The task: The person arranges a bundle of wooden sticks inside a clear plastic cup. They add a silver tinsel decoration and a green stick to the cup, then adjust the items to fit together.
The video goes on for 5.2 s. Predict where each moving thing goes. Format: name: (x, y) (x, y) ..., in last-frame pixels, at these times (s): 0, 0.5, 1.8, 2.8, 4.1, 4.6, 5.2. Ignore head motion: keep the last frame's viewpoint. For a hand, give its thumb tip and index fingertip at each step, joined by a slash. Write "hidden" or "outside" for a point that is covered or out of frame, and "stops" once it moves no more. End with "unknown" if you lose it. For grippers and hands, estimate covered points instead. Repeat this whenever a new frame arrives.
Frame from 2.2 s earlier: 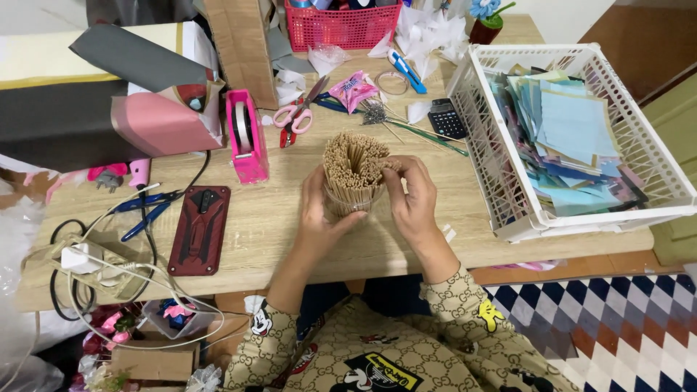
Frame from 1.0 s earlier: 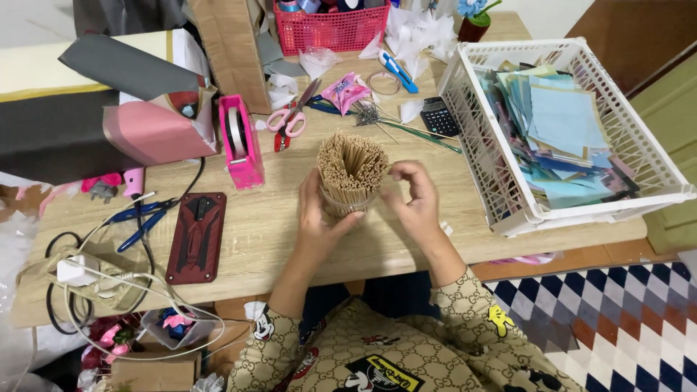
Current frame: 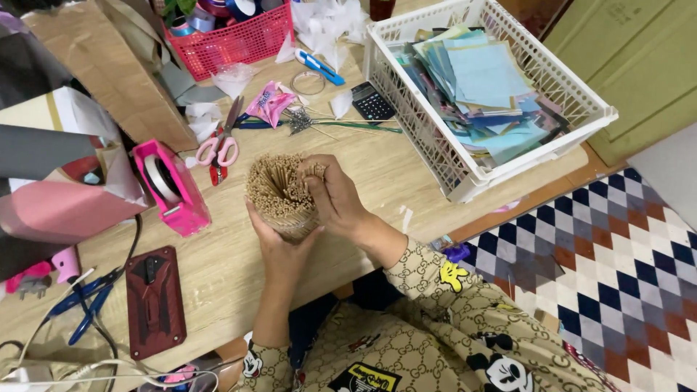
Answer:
bundle of wooden sticks: (281, 189) (273, 189) (264, 204) (271, 209) (282, 207) (278, 210) (268, 213)
clear plastic cup: (292, 229) (285, 227) (271, 244) (269, 249) stops
thin tape roll: (308, 83) (308, 83) (308, 83) (308, 83) (308, 83) (308, 83) (299, 55)
left hand: (330, 230)/(248, 200) (325, 228)/(243, 200) (297, 251)/(238, 208) (297, 254)/(245, 206) (300, 258)/(249, 205) (299, 256)/(249, 205) (293, 257)/(254, 216)
right hand: (310, 178)/(298, 168) (308, 203)/(298, 167) (337, 200)/(333, 190) (295, 225)/(296, 213) (269, 160)/(258, 149) (329, 149)/(324, 140) (309, 71)/(305, 67)

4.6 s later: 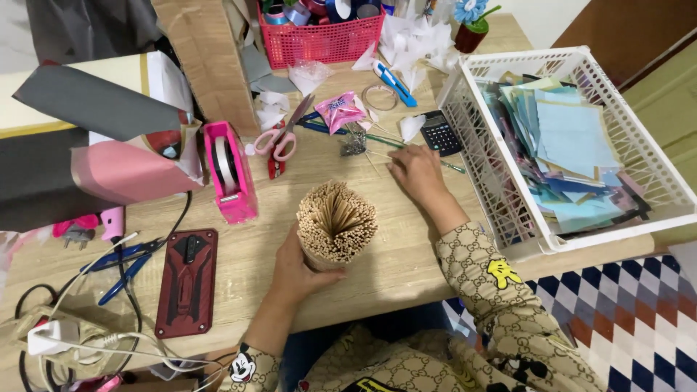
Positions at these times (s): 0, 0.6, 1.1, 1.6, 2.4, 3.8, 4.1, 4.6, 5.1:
bundle of wooden sticks: (337, 222) (324, 222) (320, 215) (339, 210) (362, 210) (362, 215) (361, 205) (362, 212) (357, 218)
clear plastic cup: (323, 262) (319, 259) (316, 256) (336, 251) (357, 257) (359, 257) (354, 249) (362, 257) (359, 255)
thin tape roll: (380, 97) (389, 69) (579, 101) (561, 133) stops
left hand: (348, 276)/(308, 210) (340, 273)/(308, 221) (339, 269)/(310, 228) (367, 267)/(323, 218) (384, 253)/(313, 195) (388, 247)/(304, 206) (379, 250)/(328, 190) (387, 251)/(325, 196) (392, 256)/(299, 187)
right hand: (394, 169)/(390, 159) (393, 87)/(391, 82) (577, 103)/(583, 114) (459, 202)/(455, 180) (381, 233)/(387, 209) (368, 243)/(338, 175) (368, 226)/(347, 149) (399, 192)/(374, 140) (369, 265)/(339, 169)

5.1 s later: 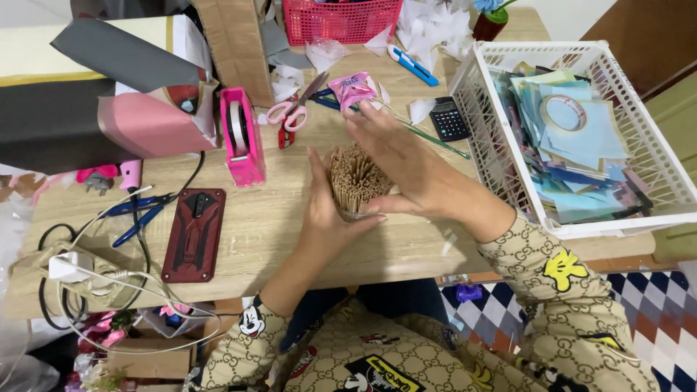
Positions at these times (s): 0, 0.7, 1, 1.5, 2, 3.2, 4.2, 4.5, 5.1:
bundle of wooden sticks: (356, 177) (360, 174) (373, 172) (360, 176) (347, 197) (362, 180) (370, 191) (370, 191) (372, 180)
clear plastic cup: (355, 213) (363, 206) (361, 212) (357, 219) (352, 216) (359, 232) (359, 232) (359, 232) (361, 217)
small purple ruler: hidden hidden hidden hidden hidden (354, 212) (425, 299) (411, 160) (428, 208)
left hand: (387, 221)/(305, 147) (382, 213)/(306, 127) (394, 215)/(351, 153) (383, 223)/(315, 152) (386, 223)/(301, 151) (356, 209)/(349, 201) (413, 300)/(403, 288) (368, 244)/(296, 147) (379, 225)/(336, 169)
right hand: (363, 216)/(342, 127) (364, 190)/(332, 102) (372, 224)/(401, 123) (388, 211)/(402, 112) (342, 212)/(325, 171) (369, 223)/(370, 214) (415, 267)/(404, 229) (425, 176)/(417, 161) (433, 201)/(442, 130)

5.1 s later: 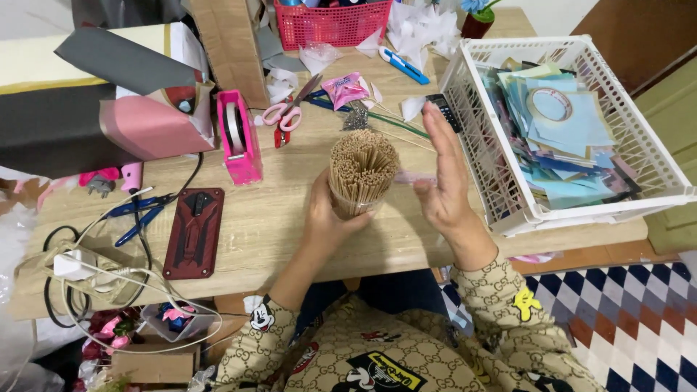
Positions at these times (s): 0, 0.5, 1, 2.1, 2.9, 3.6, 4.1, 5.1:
left hand: (373, 214)/(331, 161) (380, 225)/(328, 142) (371, 218)/(326, 150) (377, 219)/(332, 151) (374, 219)/(329, 156) (377, 212)/(327, 159) (378, 221)/(330, 156) (388, 229)/(316, 158)
right hand: (420, 182)/(426, 115) (372, 185)/(370, 142) (514, 7)/(506, 6) (382, 149)/(372, 113) (368, 142)/(368, 135) (346, 205)/(354, 126) (342, 214)/(402, 128) (368, 224)/(392, 115)

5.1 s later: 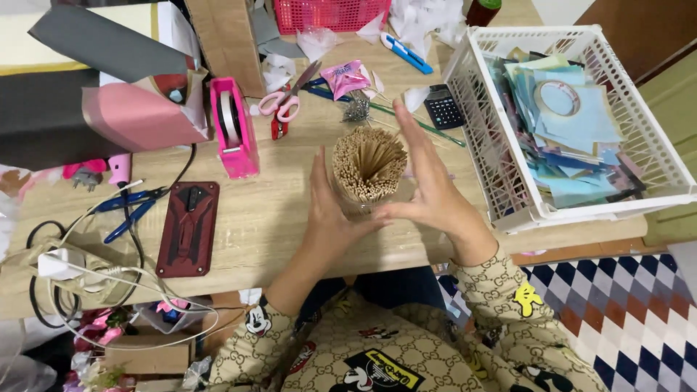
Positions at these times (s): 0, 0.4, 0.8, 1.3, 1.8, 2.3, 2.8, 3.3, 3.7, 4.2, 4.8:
bundle of wooden sticks: (369, 163) (367, 165) (367, 159) (370, 166) (371, 169) (364, 195) (348, 187) (324, 167) (328, 170) (318, 165) (318, 156)
clear plastic cup: (360, 204) (358, 201) (367, 199) (362, 200) (359, 200) (339, 142) (329, 139) (313, 128) (314, 129) (310, 125) (308, 120)
left hand: (391, 227)/(316, 152) (384, 227)/(321, 112) (393, 207)/(316, 129) (385, 210)/(322, 132) (387, 211)/(362, 151) (363, 194)/(370, 181) (349, 189)/(351, 176) (338, 179)/(303, 144) (344, 179)/(307, 143) (344, 179)/(295, 135) (339, 166)/(290, 129)
right hand: (372, 224)/(398, 109) (368, 215)/(367, 118) (416, 142)/(379, 91) (365, 197)/(366, 96) (374, 217)/(400, 113) (364, 228)/(364, 179) (344, 223)/(351, 167) (323, 210)/(328, 174) (342, 156)/(344, 149) (324, 152)/(325, 145) (331, 171)/(330, 160)

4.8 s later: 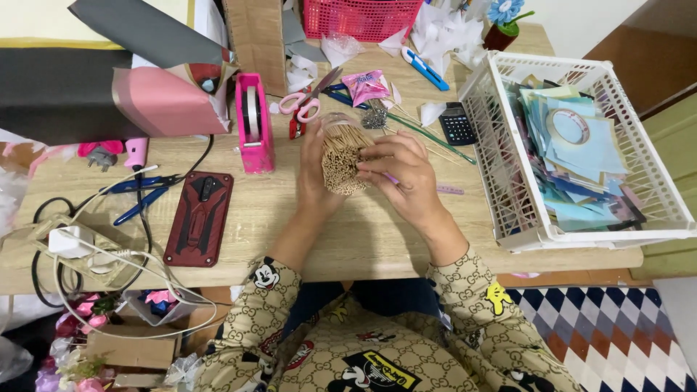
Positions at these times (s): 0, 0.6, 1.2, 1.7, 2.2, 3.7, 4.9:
bundle of wooden sticks: (345, 160) (351, 162) (353, 163) (355, 164) (365, 175) (376, 161) (388, 145)
clear plastic cup: (339, 124) (337, 126) (339, 124) (343, 124) (355, 136) (372, 186) (372, 195)
left hand: (361, 172)/(322, 130) (370, 170)/(311, 130) (371, 174)/(313, 131) (377, 184)/(327, 131) (380, 197)/(350, 150) (385, 196)/(341, 120) (399, 197)/(347, 86)
right hand: (358, 176)/(359, 165) (404, 184)/(404, 184) (389, 159)/(386, 154) (347, 198)/(361, 156) (350, 212)/(370, 161) (373, 212)/(399, 142) (379, 190)/(434, 98)

